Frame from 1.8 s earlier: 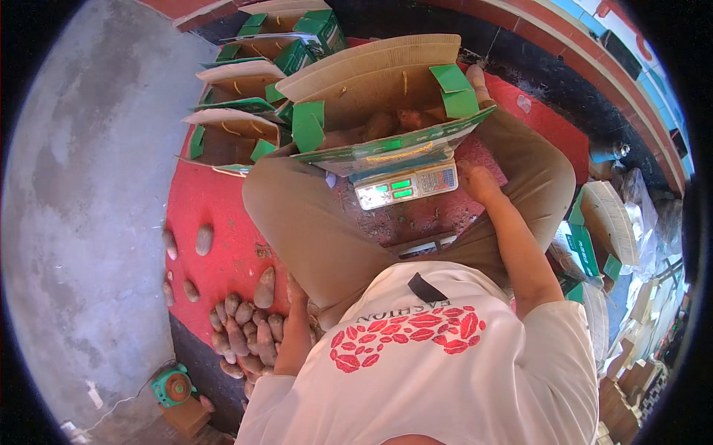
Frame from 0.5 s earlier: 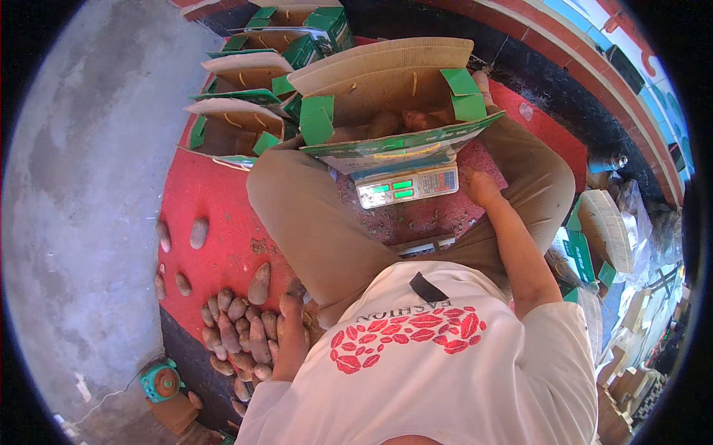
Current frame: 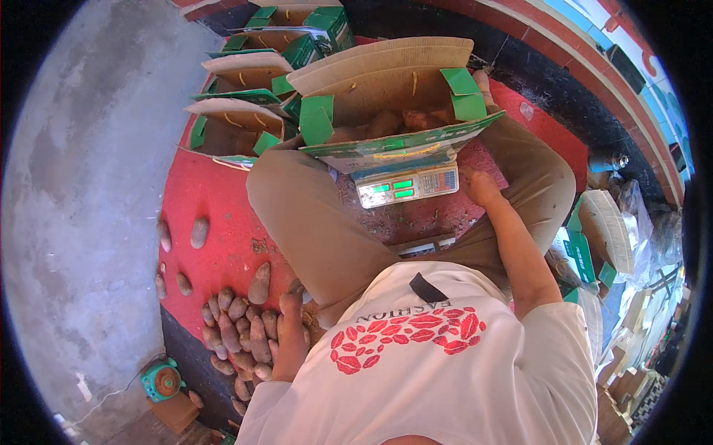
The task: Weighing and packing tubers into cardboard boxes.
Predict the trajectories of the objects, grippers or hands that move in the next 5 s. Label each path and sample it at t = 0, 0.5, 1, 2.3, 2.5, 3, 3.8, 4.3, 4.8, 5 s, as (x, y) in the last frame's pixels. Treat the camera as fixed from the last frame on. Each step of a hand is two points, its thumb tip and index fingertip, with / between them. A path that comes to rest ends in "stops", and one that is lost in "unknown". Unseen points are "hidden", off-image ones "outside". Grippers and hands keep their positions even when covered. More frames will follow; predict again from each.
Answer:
plump reddish tuber: hidden hidden hidden hidden hidden hidden (262, 144) (381, 116) (389, 115) (389, 115)
left hand: (308, 285)/(298, 291) (304, 268)/(295, 272) (307, 277)/(290, 278) (314, 266)/(298, 269) (315, 267)/(301, 269) (306, 273)/(294, 273) (265, 170)/(217, 141) (376, 105)/(347, 72) (292, 116)/(281, 96) (263, 115)/(248, 95)
right hand: (466, 185)/(465, 173) (467, 184)/(465, 171) (467, 182)/(466, 169) (467, 183)/(465, 170) (466, 184)/(464, 171) (463, 181)/(460, 167) (459, 178)/(460, 163) (458, 178)/(459, 162) (453, 178)/(453, 162) (457, 173)/(456, 158)

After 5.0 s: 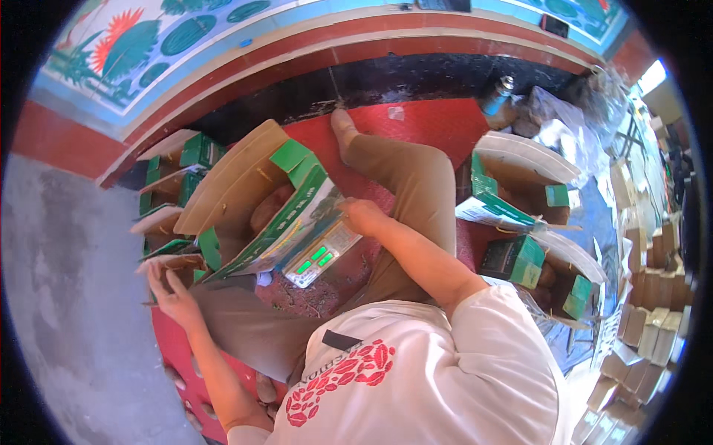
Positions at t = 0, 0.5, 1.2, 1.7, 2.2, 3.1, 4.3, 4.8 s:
green cardboard produce box: (546, 278) (546, 278) (551, 276) (551, 279) (557, 299) (574, 286) stops
right hand: (348, 221)/(341, 209) (370, 168)/(368, 159) (487, 252)/(489, 249) (488, 245)/(492, 237) (488, 284)/(492, 276) (447, 240)/(445, 229) (441, 186)/(445, 185) (443, 187)/(448, 181)

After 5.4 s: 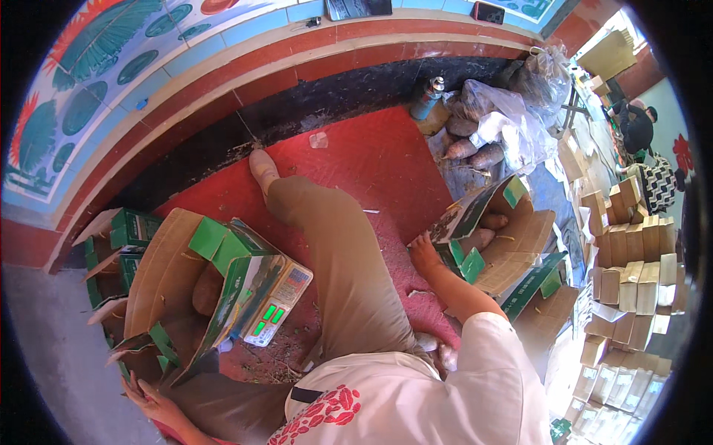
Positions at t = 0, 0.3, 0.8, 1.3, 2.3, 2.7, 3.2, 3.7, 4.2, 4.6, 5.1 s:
right hand: (417, 254)/(418, 247) (435, 280)/(436, 276) (429, 266)/(429, 259) (443, 234)/(447, 229) (454, 221)/(455, 216) (360, 193)/(355, 189) unknown

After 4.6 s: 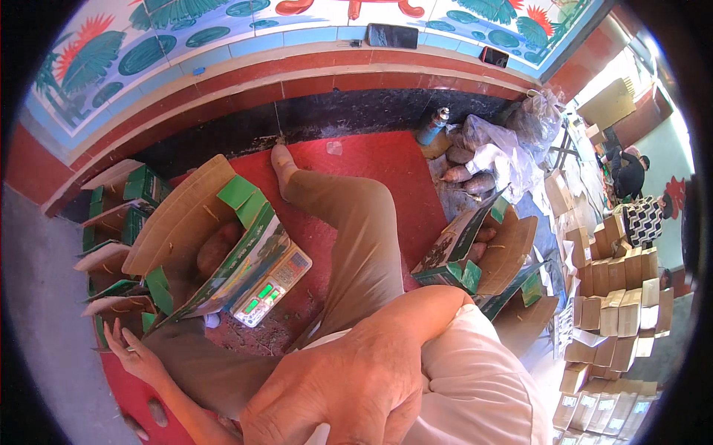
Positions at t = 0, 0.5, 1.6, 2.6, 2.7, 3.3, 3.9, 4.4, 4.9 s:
white plastic bag: (491, 162) (491, 162) (491, 162) (460, 144) (450, 145) (431, 159) (399, 139) stops
left hand: (123, 332)/(107, 323) (124, 328)/(108, 319) (185, 306)/(180, 307) (158, 313)/(152, 314) (159, 312)/(153, 313) (161, 314)/(153, 312) (164, 309)/(155, 307) (189, 296)/(183, 297) (199, 304)/(187, 283)
right hand: outside (283, 339)/(261, 337) (477, 181)/(478, 181) (429, 155)/(430, 159) (418, 159)/(419, 163) (433, 168)/(448, 174) (391, 152)/(401, 150) (387, 216)/(391, 213) (408, 255)/(411, 256)

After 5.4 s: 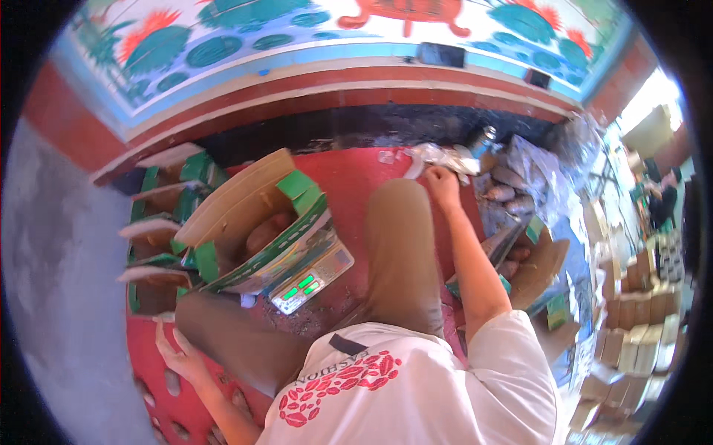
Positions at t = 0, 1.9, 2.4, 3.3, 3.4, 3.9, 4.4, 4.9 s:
long yellowish-brown tuber: hidden (372, 434) (328, 442) (152, 343) (152, 318) (146, 313) (216, 374) hidden
left hand: (175, 331)/(160, 322) (356, 435)/(347, 432) (335, 440)/outside (154, 372)/(149, 375) (149, 349)/(142, 348) (135, 349)/(131, 350) (221, 372)/(213, 385) (284, 379)/(278, 387)
right hand: (430, 172)/(431, 174) (316, 126)/(317, 119) (314, 131)/(314, 124) (303, 163)/(311, 164) (305, 164)/(316, 165) (320, 167)/(329, 167) (319, 172)/(328, 172) (320, 178)/(326, 175)

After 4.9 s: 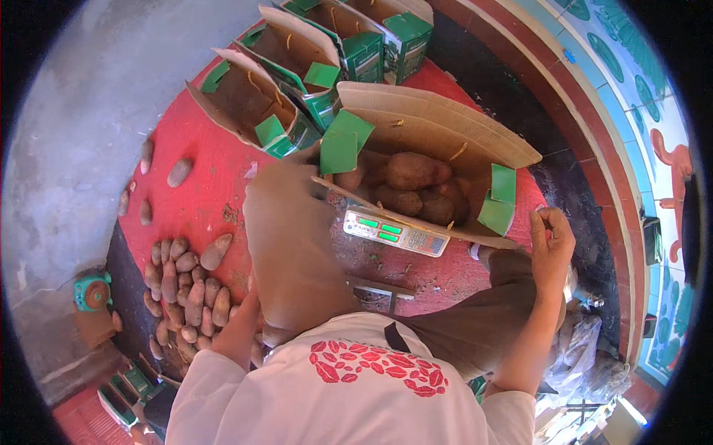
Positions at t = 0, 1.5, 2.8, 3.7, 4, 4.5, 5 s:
green cardboard produce box: (421, 169) (421, 169) (421, 169) (425, 135) (444, 148) (545, 262) (520, 342)
left hand: (278, 263)/(265, 261) (234, 294)/(231, 291) (220, 191)/(214, 171) (340, 165)/(340, 151) (366, 163)/(368, 151) (518, 270)/(515, 263) (532, 334)/(534, 328)
right hand: (536, 216)/(540, 222) (543, 207)/(546, 214) (572, 207)/(571, 203) (470, 109)/(470, 106) (494, 133)/(493, 131) (592, 258)/(591, 252) (558, 310)/(557, 308)

